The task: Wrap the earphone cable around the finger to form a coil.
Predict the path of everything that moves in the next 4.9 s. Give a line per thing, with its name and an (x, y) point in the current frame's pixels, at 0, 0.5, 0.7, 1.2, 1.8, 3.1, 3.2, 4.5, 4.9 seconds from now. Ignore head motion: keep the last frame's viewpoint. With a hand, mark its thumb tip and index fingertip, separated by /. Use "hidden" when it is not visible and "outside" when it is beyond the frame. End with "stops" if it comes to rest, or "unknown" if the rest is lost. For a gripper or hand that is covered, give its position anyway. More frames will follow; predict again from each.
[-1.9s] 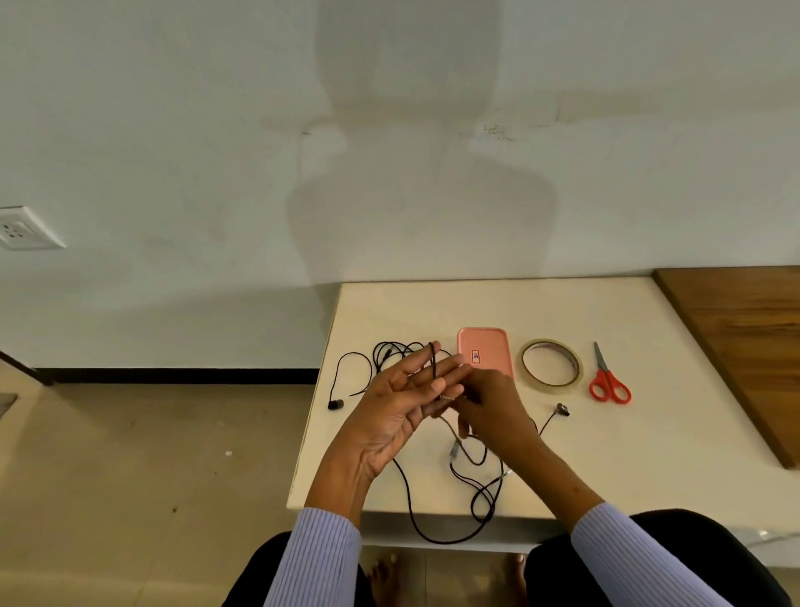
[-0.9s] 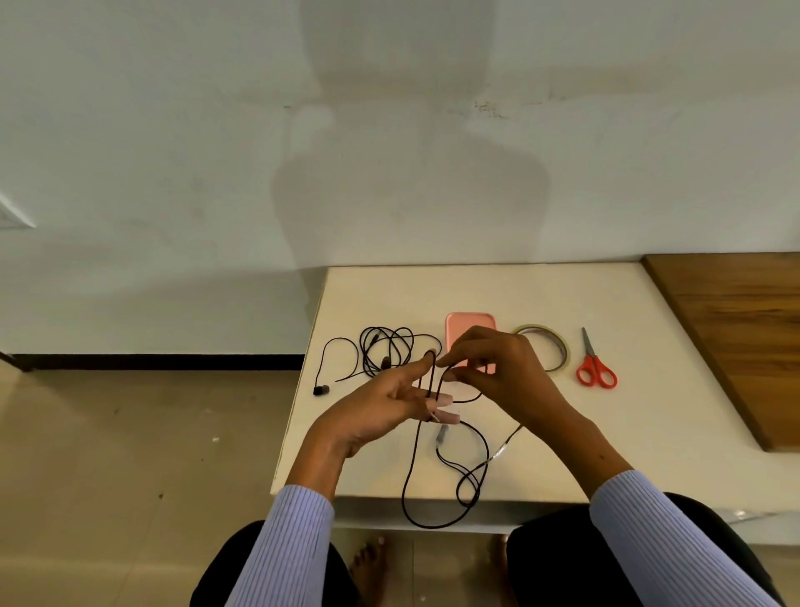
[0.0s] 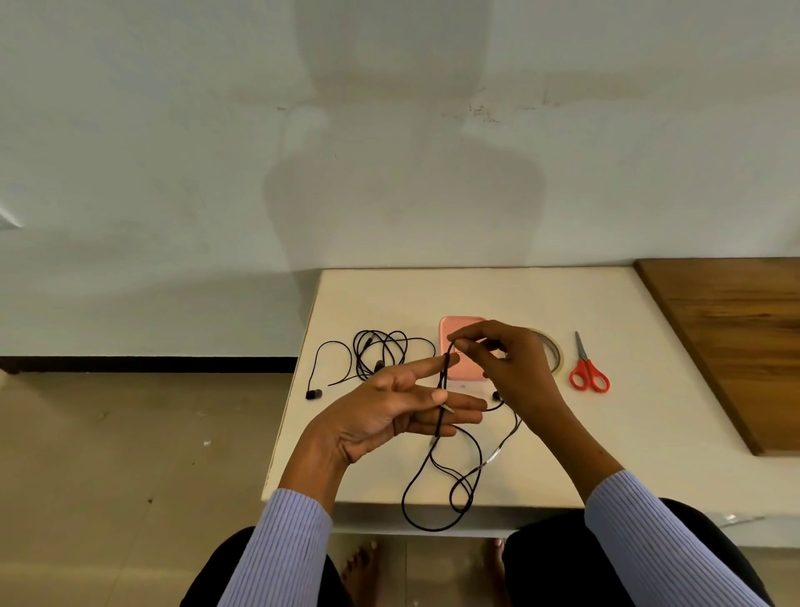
black wired earphones with silver remote: (441, 415) (440, 416) (435, 413) (433, 431) (425, 417) (411, 369) (405, 371) (434, 399) (409, 364)
left hand: (450, 396)/(467, 356) (446, 397)/(464, 357) (440, 389)/(468, 352) (403, 354)/(379, 320) (424, 402)/(431, 360) (404, 350)/(407, 330) (396, 349)/(396, 332) (432, 396)/(462, 363) (400, 345)/(409, 336)
right hand: (459, 341)/(449, 335) (455, 344)/(446, 340) (450, 354)/(434, 354) (411, 391)/(406, 392) (443, 365)/(428, 356) (417, 386)/(410, 401) (407, 396)/(397, 392) (450, 352)/(437, 348) (412, 389)/(400, 396)

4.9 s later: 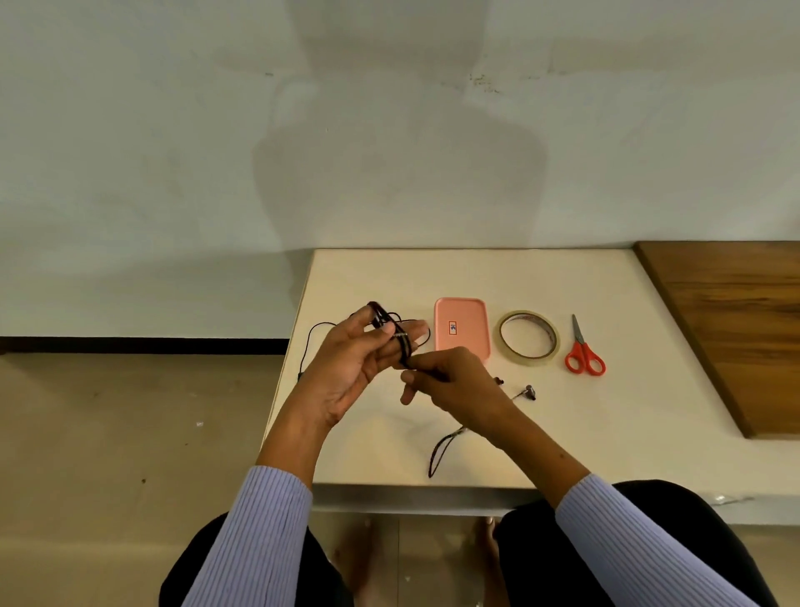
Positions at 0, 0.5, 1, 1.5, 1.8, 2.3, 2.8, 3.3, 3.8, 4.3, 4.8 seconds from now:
black wired earphones with silver remote: (404, 345) (412, 394) (423, 367) (427, 394) (432, 396) (406, 338) (389, 353) (401, 390) (414, 401) (427, 390) (430, 357)
left hand: (395, 326)/(404, 317) (413, 398)/(417, 358) (419, 365)/(452, 329) (430, 397)/(461, 368) (434, 403)/(470, 368) (400, 335)/(421, 307) (394, 369)/(391, 344) (402, 402)/(401, 362) (416, 415)/(437, 378) (425, 398)/(464, 360) (426, 345)/(452, 324)
right hand: (406, 371)/(394, 378) (438, 347)/(435, 335) (448, 321)/(438, 332) (454, 313)/(447, 314) (449, 316)/(444, 316) (423, 349)/(411, 363) (409, 383)/(402, 379) (435, 373)/(424, 364) (432, 364)/(432, 366) (444, 333)/(440, 344) (428, 348)/(427, 336)

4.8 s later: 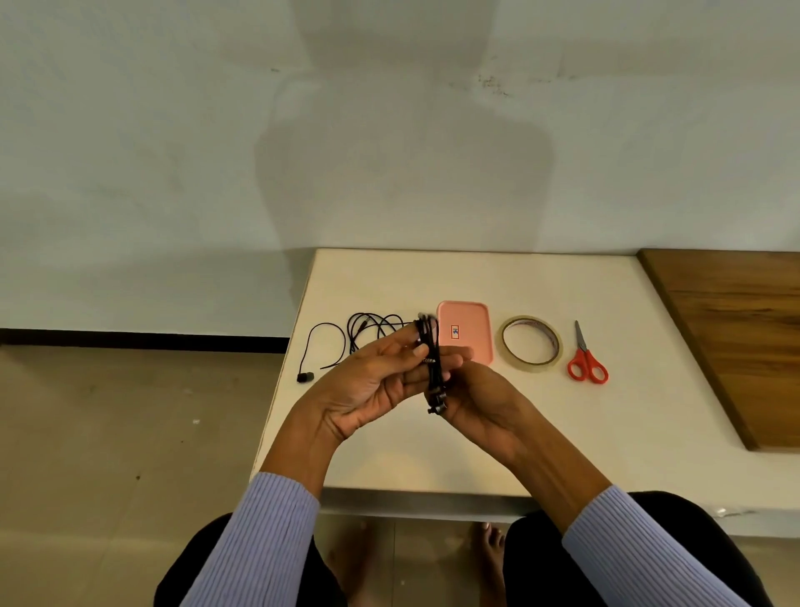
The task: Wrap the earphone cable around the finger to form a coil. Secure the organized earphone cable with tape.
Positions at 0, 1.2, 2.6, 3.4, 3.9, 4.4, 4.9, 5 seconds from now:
black wired earphones with silver remote: (432, 362) (428, 363) (427, 357) (443, 380) (451, 420) (424, 408) (430, 400) (448, 408)
roll of clear tape: (530, 343) (530, 343) (530, 343) (540, 375) (495, 425) (478, 423) (474, 421) (480, 426)
left hand: (429, 349)/(456, 329) (424, 379)/(449, 377) (429, 349)/(435, 349) (446, 369)/(460, 371) (454, 404)/(478, 416) (426, 395)/(442, 398) (433, 387)/(451, 389) (447, 398)/(467, 398)
right hand: (431, 352)/(429, 340) (435, 366)/(432, 349) (443, 341)/(440, 351) (528, 385)/(526, 381) (476, 452)/(471, 441) (476, 441)/(468, 445) (483, 424)/(476, 431) (482, 416)/(476, 433)

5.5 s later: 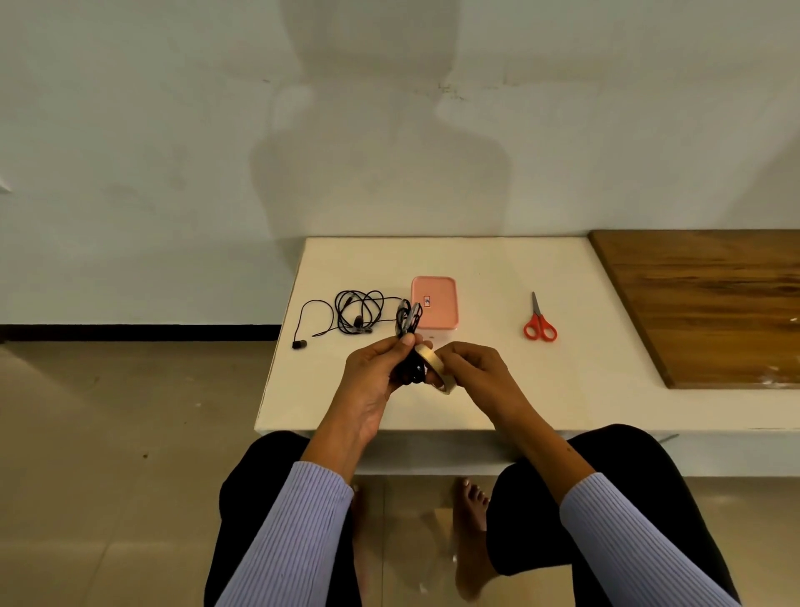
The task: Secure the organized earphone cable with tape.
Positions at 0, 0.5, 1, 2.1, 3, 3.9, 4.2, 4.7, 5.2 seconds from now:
black wired earphones with silver remote: (410, 347) (403, 347) (411, 349) (414, 353) (391, 347) (372, 343) (372, 342) (382, 338) (405, 345)
roll of clear tape: (434, 368) (430, 372) (436, 372) (438, 361) (421, 358) (416, 348) (415, 347) (412, 348) (427, 366)
left hand: (412, 337)/(424, 337) (406, 338)/(417, 339) (414, 341)/(424, 339) (414, 344)/(425, 345) (395, 335)/(403, 336) (377, 327)/(386, 328) (378, 326)/(386, 327) (382, 326)/(391, 325) (408, 338)/(417, 337)
right hand: (443, 353)/(424, 367) (431, 360)/(417, 368) (432, 355)/(425, 372) (435, 351)/(431, 365) (436, 369)/(427, 366) (447, 359)/(453, 355) (448, 359)/(447, 363) (434, 356)/(427, 363) (430, 366)/(420, 357)

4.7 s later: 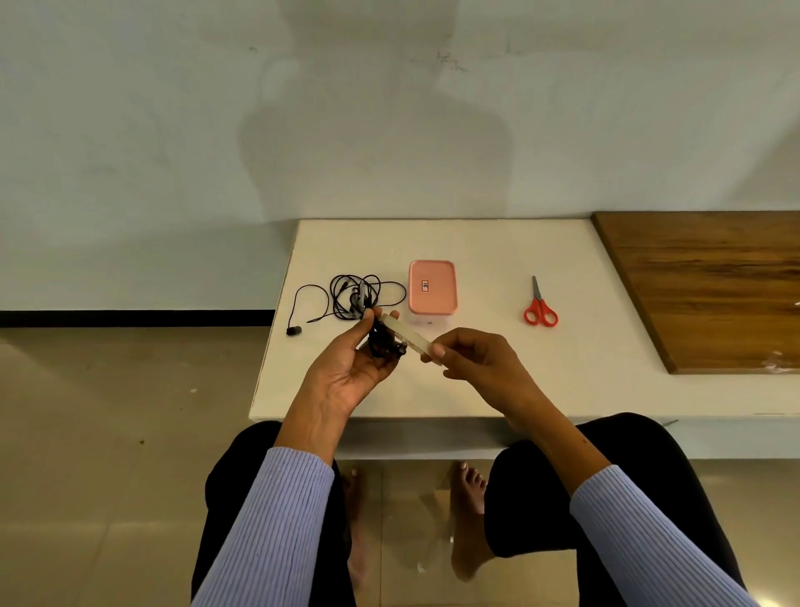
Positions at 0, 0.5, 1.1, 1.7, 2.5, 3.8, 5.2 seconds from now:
black wired earphones with silver remote: (379, 325) (402, 332) (401, 332) (402, 328) (403, 325) (390, 324) (418, 339)
roll of clear tape: (410, 335) (425, 354) (432, 355) (429, 350) (431, 351) (417, 352) (450, 327)
left hand: (378, 312)/(388, 311) (406, 325)/(415, 323) (406, 325)/(412, 321) (409, 319)/(414, 316) (408, 317)/(410, 314) (397, 314)/(399, 311) (424, 332)/(437, 331)
right hand: (432, 344)/(425, 350) (429, 354)/(419, 344) (428, 333)/(421, 367) (431, 339)/(416, 352) (446, 342)/(420, 350) (428, 346)/(412, 337) (424, 332)/(450, 275)

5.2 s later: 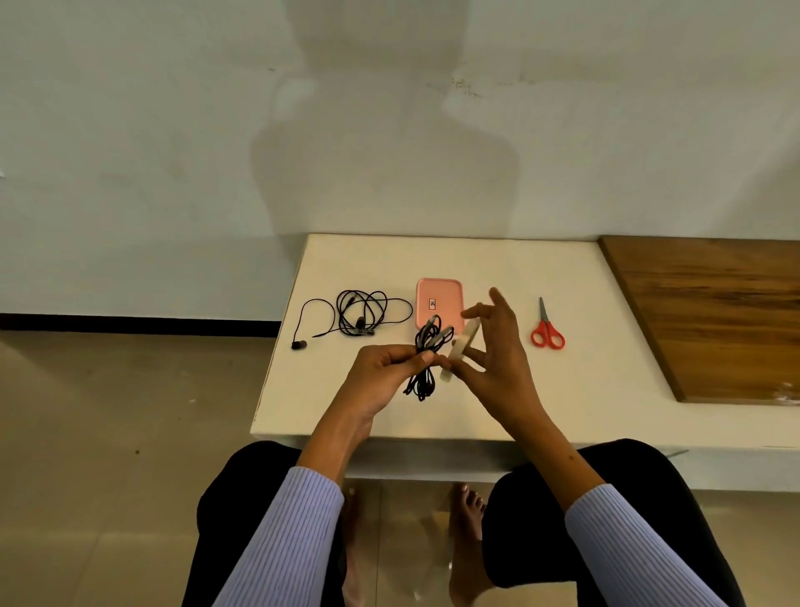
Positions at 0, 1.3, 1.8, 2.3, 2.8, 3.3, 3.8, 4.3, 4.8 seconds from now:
black wired earphones with silver remote: (426, 359) (416, 339) (418, 340) (416, 337) (410, 336) (406, 338) (400, 342) (392, 334) (419, 318)
roll of clear tape: (460, 349) (440, 365) (441, 366) (439, 364) (430, 367) (422, 376) (421, 376) (423, 365) (441, 358)
left hand: (433, 353)/(446, 352) (422, 337)/(426, 331) (425, 337)/(429, 330) (424, 334)/(426, 327) (417, 333)/(420, 326) (413, 334)/(414, 330) (408, 338)/(407, 337) (403, 332)/(408, 336) (424, 314)/(444, 313)
right hand: (433, 353)/(461, 296) (450, 351)/(436, 368) (450, 353)/(432, 370) (445, 350)/(430, 364) (435, 353)/(421, 364) (435, 372)/(427, 355) (435, 371)/(428, 368) (444, 344)/(439, 341) (446, 304)/(443, 306)

